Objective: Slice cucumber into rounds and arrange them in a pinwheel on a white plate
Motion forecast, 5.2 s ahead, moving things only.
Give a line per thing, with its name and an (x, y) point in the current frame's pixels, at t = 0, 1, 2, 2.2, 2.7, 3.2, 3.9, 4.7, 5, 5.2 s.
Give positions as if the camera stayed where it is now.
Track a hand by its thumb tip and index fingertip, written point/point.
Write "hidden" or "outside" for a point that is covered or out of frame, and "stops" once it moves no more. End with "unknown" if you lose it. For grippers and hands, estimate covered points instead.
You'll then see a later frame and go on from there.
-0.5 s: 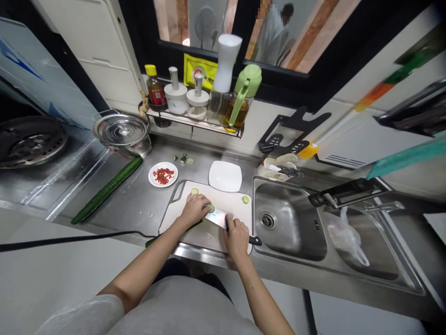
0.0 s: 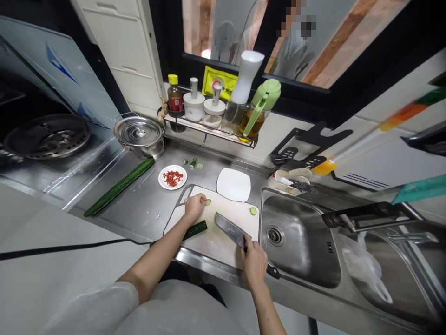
kitchen knife with black handle: (236, 234) (234, 226) (211, 230) (211, 229) (209, 229) (208, 227) (211, 230) stops
left hand: (205, 201)/(206, 200) (200, 208)/(200, 206) (199, 229)/(205, 223) stops
right hand: (245, 248)/(246, 236) (239, 238)/(238, 236) (216, 246)/(215, 248) (217, 247)/(215, 247) (217, 253)/(212, 248) (215, 252)/(211, 247) (219, 256)/(213, 251) (220, 256)/(214, 251) (218, 255)/(213, 250) (218, 253)/(214, 250)

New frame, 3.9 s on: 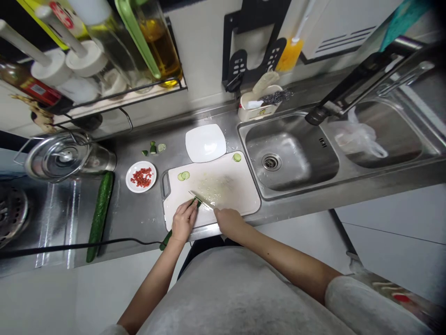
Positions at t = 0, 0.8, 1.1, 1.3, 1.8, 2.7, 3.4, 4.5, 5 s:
kitchen knife with black handle: (206, 201) (207, 202) (206, 202) (208, 202) (220, 198) (233, 197) (233, 195) (206, 203) (204, 205)
partly cut cucumber: (180, 223) (179, 224) (179, 223) (180, 224) (179, 226) (186, 217) (186, 217) (178, 225) (179, 225)
round cucumber slice: hidden hidden hidden hidden (205, 188) (191, 176) stops
left hand: (195, 209)/(198, 200) (195, 208)/(197, 200) (194, 208)/(197, 200) (195, 208)/(197, 200) (188, 201)/(186, 192) (188, 177)/(189, 174) (186, 179)/(187, 177) (194, 208)/(197, 200) (194, 208)/(196, 202)
right hand: (223, 218)/(217, 216) (224, 217)/(218, 216) (222, 217)/(217, 215) (221, 216)/(218, 214) (230, 212)/(227, 198) (245, 213)/(242, 200) (244, 208)/(242, 202) (221, 218)/(218, 218) (222, 219)/(218, 218)

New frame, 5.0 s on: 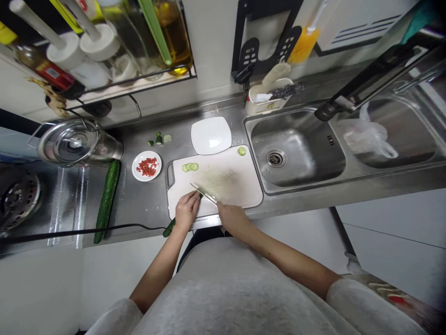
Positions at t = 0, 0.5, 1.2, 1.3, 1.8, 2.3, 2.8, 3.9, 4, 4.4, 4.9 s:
kitchen knife with black handle: (208, 196) (208, 196) (209, 195) (207, 194) (210, 194) (211, 194) (209, 193) (224, 187) (225, 187) (229, 186) (231, 184)
partly cut cucumber: (183, 214) (183, 214) (183, 213) (183, 213) (183, 213) (183, 213) (182, 212) (167, 226) stops
round cucumber slice: hidden hidden hidden hidden hidden hidden hidden (204, 179) (205, 180) (201, 174) (199, 166)
left hand: (198, 199)/(200, 193) (198, 198)/(200, 193) (198, 199)/(201, 192) (198, 199)/(201, 192) (199, 199)/(201, 192) (198, 198)/(201, 191) (198, 198)/(200, 191) (204, 178)/(203, 174) (206, 179)/(206, 176) (198, 173)/(198, 172) (195, 164)/(197, 166)
right hand: (225, 211)/(221, 210) (223, 211)/(219, 210) (225, 210)/(220, 209) (225, 210)/(219, 209) (225, 209)/(221, 208) (225, 208)/(221, 207) (224, 207)/(220, 206) (232, 195)/(231, 182) (233, 195)/(231, 182) (240, 194)/(239, 184) (242, 194)/(241, 184)

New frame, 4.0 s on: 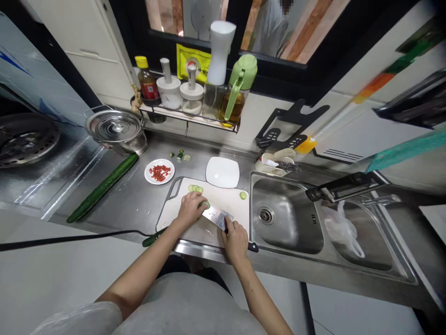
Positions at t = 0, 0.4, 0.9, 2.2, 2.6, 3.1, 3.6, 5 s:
kitchen knife with black handle: (220, 219) (223, 219) (225, 219) (199, 219) (199, 220) (197, 220) (198, 220) (201, 222)
partly cut cucumber: (164, 232) (164, 232) (164, 232) (174, 229) stops
round cucumber slice: (206, 205) (203, 198) (204, 191) stops
left hand: (207, 204)/(208, 202) (201, 196)/(201, 195) (201, 188)/(202, 190) (189, 222)/(192, 214) stops
right hand: (225, 229)/(227, 217) (230, 231)/(232, 221) (232, 232)/(234, 223) (207, 235)/(206, 235) (207, 239)/(204, 237) stops

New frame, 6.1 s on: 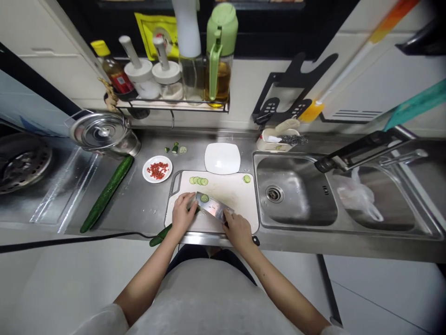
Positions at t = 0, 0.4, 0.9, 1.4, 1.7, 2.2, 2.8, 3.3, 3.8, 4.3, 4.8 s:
kitchen knife with black handle: (217, 209) (224, 210) (229, 206) (230, 204) (227, 203) (207, 213) (206, 213) (205, 215) (204, 213) stops
round cucumber slice: (204, 198) (210, 199) (207, 182) stops
left hand: (196, 202)/(196, 193) (208, 197)/(210, 195) (204, 181)/(205, 180) (203, 178)/(204, 179) (193, 196)/(195, 194) (193, 211)/(197, 206) stops
right hand: (225, 224)/(225, 211) (231, 222)/(232, 209) (236, 219)/(238, 209) (239, 218)/(238, 211) (233, 215)/(235, 216) (214, 226)/(215, 227) (214, 228)/(215, 230) (218, 233)/(214, 231) (217, 231)/(212, 229) stops

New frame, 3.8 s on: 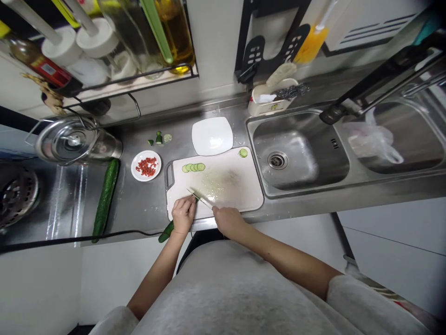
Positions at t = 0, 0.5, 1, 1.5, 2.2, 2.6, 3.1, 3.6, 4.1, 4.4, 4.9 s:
kitchen knife with black handle: (204, 200) (202, 197) (204, 197) (203, 197) (209, 194) (217, 191) (226, 195) (228, 196) (230, 193) stops
round cucumber slice: hidden hidden hidden hidden hidden (206, 181) (211, 183) (214, 187) (206, 169) stops
left hand: (193, 201)/(196, 199) (194, 201)/(196, 199) (194, 201)/(196, 198) (193, 201)/(196, 197) (193, 201)/(196, 197) (193, 200)/(194, 195) (208, 182)/(209, 178) (211, 186)/(212, 184) (202, 170)/(202, 170) (201, 167)/(201, 165) (200, 166)/(200, 167)
right hand: (221, 216)/(216, 214) (219, 214)/(214, 211) (220, 213)/(215, 210) (216, 210)/(214, 209) (217, 205)/(220, 204) (224, 203)/(226, 191) (229, 204)/(230, 191) (233, 205)/(234, 193) (238, 204)/(240, 194) stops

